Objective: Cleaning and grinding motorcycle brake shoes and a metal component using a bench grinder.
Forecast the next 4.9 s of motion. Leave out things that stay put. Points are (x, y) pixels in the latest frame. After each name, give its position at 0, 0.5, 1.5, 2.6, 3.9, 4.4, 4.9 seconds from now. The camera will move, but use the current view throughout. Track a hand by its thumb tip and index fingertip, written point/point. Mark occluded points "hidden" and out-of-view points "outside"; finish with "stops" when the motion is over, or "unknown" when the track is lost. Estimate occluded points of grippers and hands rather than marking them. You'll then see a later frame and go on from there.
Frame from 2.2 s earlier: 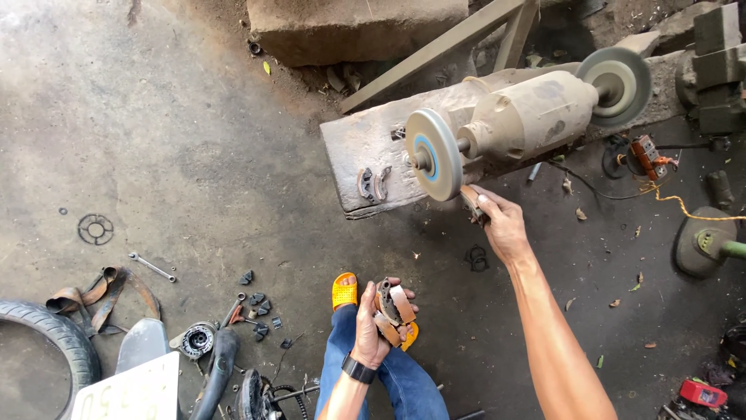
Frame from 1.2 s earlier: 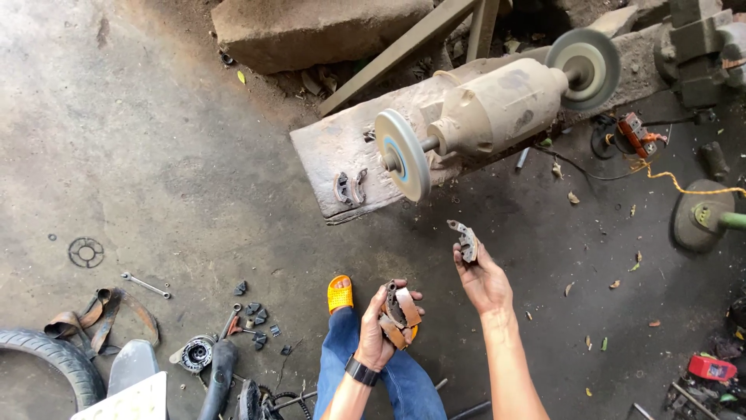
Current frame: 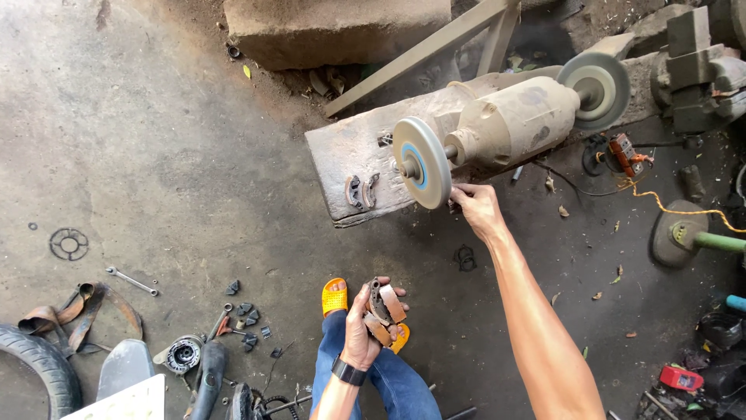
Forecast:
curved brake shoe: (453, 201) (456, 196) (459, 198) (457, 202) (369, 213) (361, 189) (361, 189)
curved brake shoe: (392, 303) (390, 304) (392, 305) (394, 308) (345, 308) (394, 284) (478, 242)
curved brake shoe: (375, 300) (374, 302) (375, 303) (379, 305) (326, 307) (364, 305) (402, 302)
curved brake shoe: (378, 329) (376, 331) (378, 332) (381, 335) (338, 338) (381, 320) (403, 334)
left hand: (363, 287)/(386, 281) (361, 289)/(384, 281) (363, 290)/(386, 283) (366, 291)/(389, 285) (334, 305)/(336, 287) (383, 286)/(386, 265) (408, 297)/(413, 281)
right hand: (448, 189)/(445, 185) (452, 184)/(448, 182) (457, 189)/(450, 185) (460, 193)/(452, 187) (371, 225)/(368, 211) (401, 294)/(401, 274) (491, 245)/(478, 239)

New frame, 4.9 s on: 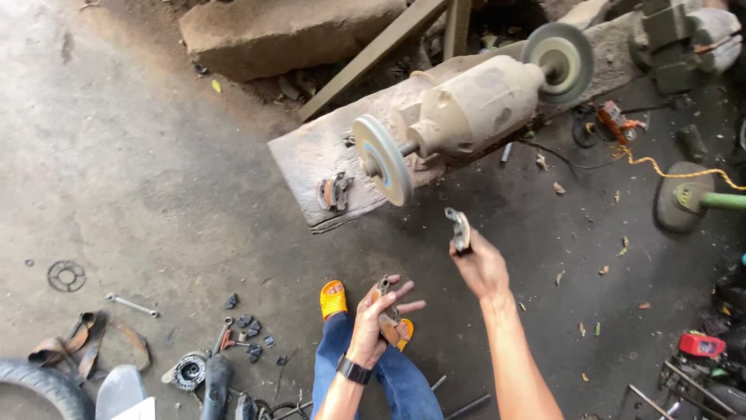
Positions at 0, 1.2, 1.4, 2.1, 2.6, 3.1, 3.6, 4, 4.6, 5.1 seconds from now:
curved brake shoe: (460, 230) (428, 187) (432, 194) (434, 191) (442, 225) (426, 189) (432, 192) (434, 191) (427, 281) (422, 287)
curved brake shoe: (386, 299) (358, 301) (359, 301) (357, 304) (389, 285) (382, 300) (376, 300) (378, 302) (389, 284) (397, 270)
curved brake shoe: (389, 330) (367, 332) (368, 331) (370, 336) hidden hidden hidden hidden hidden hidden
left hand: (390, 293)/(397, 276) (364, 298)/(372, 282) (364, 299)/(375, 283) (374, 306)/(375, 296) (416, 288)/(405, 281) (407, 302)/(399, 299) (400, 301)/(393, 298) (403, 304)/(396, 301) (434, 308)/(432, 283) (413, 268)/(412, 277)
right hand: (474, 231)/(460, 226) (424, 179)/(421, 175) (432, 184)/(427, 187) (433, 180)/(427, 178) (451, 213)/(436, 207) (421, 181)/(417, 175) (428, 182)/(424, 177) (437, 184)/(428, 179) (444, 279)/(428, 276) (439, 281)/(422, 280)

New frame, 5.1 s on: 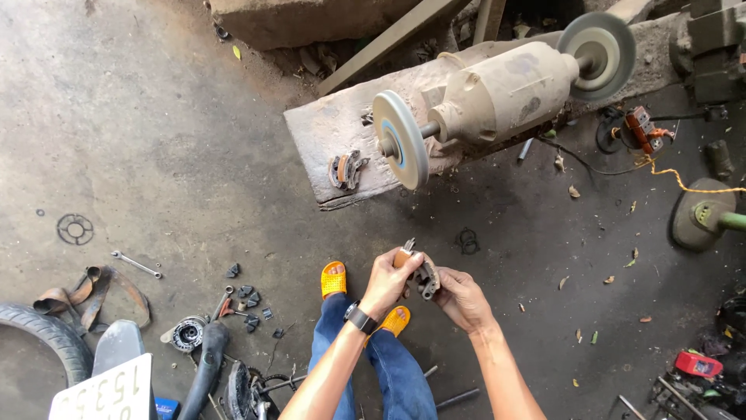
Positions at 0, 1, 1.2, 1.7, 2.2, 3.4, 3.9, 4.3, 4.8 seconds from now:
curved brake shoe: (427, 275) (446, 181) (446, 180) (449, 188) (447, 181) (329, 195) (325, 166) stops
curved brake shoe: (403, 255) (369, 281) (367, 282) (373, 286) (369, 286) (306, 285) (335, 260) (443, 263) (441, 185)
curved brake shoe: hidden (377, 317) (376, 318) (382, 321) (376, 320) (315, 315) (338, 295) hidden hidden
left hand: (420, 255)/(418, 265) (379, 282)/(389, 279) (378, 284)/(387, 279) (385, 287)/(392, 283) (380, 288)/(387, 284) (292, 279)/(311, 272) (328, 263)/(343, 262) (439, 267)/(437, 258) (398, 282)/(404, 280)
right hand: (444, 272)/(427, 269) (441, 169)/(439, 169) (443, 169)/(440, 169) (452, 178)/(444, 172) (451, 173)/(442, 171) (323, 196)/(329, 183) (345, 258)/(342, 244) (453, 273)/(448, 260) (443, 180)/(439, 173)

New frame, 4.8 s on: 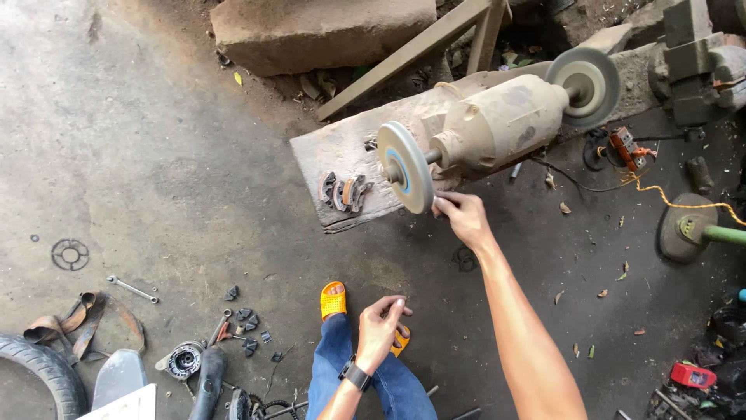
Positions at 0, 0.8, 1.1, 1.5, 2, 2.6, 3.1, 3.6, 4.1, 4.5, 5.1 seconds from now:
curved brake shoe: (439, 205) (446, 203) (446, 208) (451, 246) (443, 210) (446, 211) (445, 275) (435, 278) (439, 209) (443, 206) (447, 212)
curved brake shoe: hidden hidden hidden hidden hidden hidden hidden (416, 301) (405, 316) (396, 326) (395, 327)
left hand: (400, 302)/(406, 299) (388, 303)/(395, 303) (390, 303)/(398, 302) (429, 302)/(420, 283) (436, 310)/(429, 287) (420, 302)/(415, 288) (446, 302)/(451, 277) (418, 264)/(430, 266) (405, 279)/(413, 270) (393, 290)/(403, 281) (392, 293)/(402, 285)
right hand: (442, 200)/(437, 194) (442, 191)/(435, 188) (446, 197)/(438, 194) (465, 242)/(447, 234) (451, 210)/(446, 201) (449, 202)/(440, 196) (462, 279)/(445, 271) (455, 274)/(437, 273) (442, 203)/(439, 195) (438, 193)/(436, 192) (448, 203)/(440, 195)

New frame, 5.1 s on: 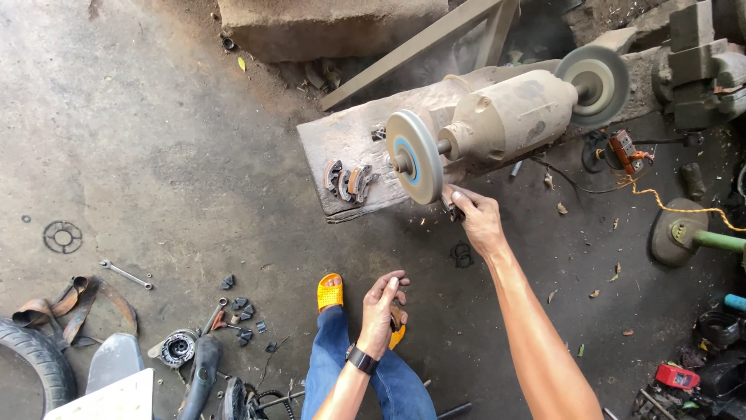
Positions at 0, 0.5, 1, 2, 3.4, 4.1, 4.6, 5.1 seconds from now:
curved brake shoe: (451, 203) (463, 220) (453, 201) (452, 199) (360, 221) (344, 176) stops
curved brake shoe: (396, 316) (393, 299) (391, 307) (390, 310) (336, 297) (402, 268) (441, 259) (443, 200)
left hand: (394, 282)/(403, 274) (383, 269)/(394, 266) (380, 276)/(391, 273) (382, 280)/(391, 276) (329, 282)/(329, 271) (387, 253)/(394, 244) (424, 255)/(426, 243) (404, 284)/(408, 273)
right hand: (453, 194)/(445, 187) (475, 216)/(461, 207) (454, 190)/(446, 181) (457, 195)/(449, 186) (359, 222)/(361, 210) (421, 261)/(402, 266) (460, 258)/(444, 252) (439, 189)/(437, 183)

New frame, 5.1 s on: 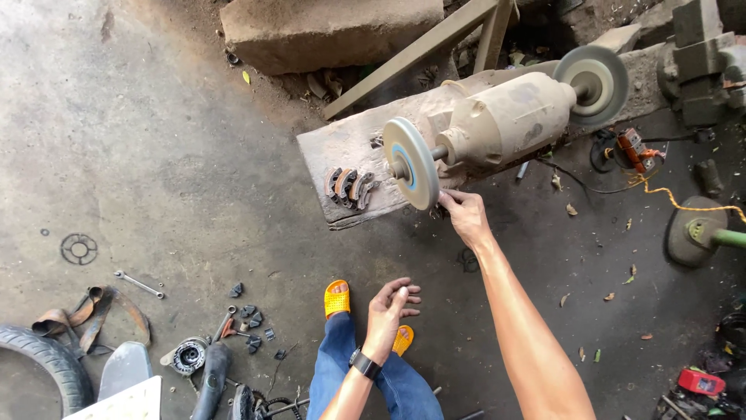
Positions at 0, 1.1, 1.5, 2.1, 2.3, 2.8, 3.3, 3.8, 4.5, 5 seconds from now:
curved brake shoe: (442, 205) (454, 205) (458, 221) (449, 200) (451, 203) (454, 211) (447, 206) (451, 208) (452, 258) (453, 263)
left hand: (404, 290)/(409, 279) (395, 287)/(402, 276) (397, 287)/(404, 277) (391, 289)/(398, 278) (394, 290)/(402, 280) (398, 289)/(405, 281) (393, 291)/(400, 282) (397, 288)/(405, 278) (451, 281)/(452, 263) (426, 251)/(430, 244)
right hand: (438, 194)/(436, 188) (456, 193)/(448, 188) (469, 213)/(456, 207) (449, 188)/(444, 186) (454, 193)/(446, 187) (463, 205)/(451, 200) (448, 196)/(443, 189) (454, 199)/(446, 191) (468, 260)/(453, 256) (468, 259)/(453, 252)

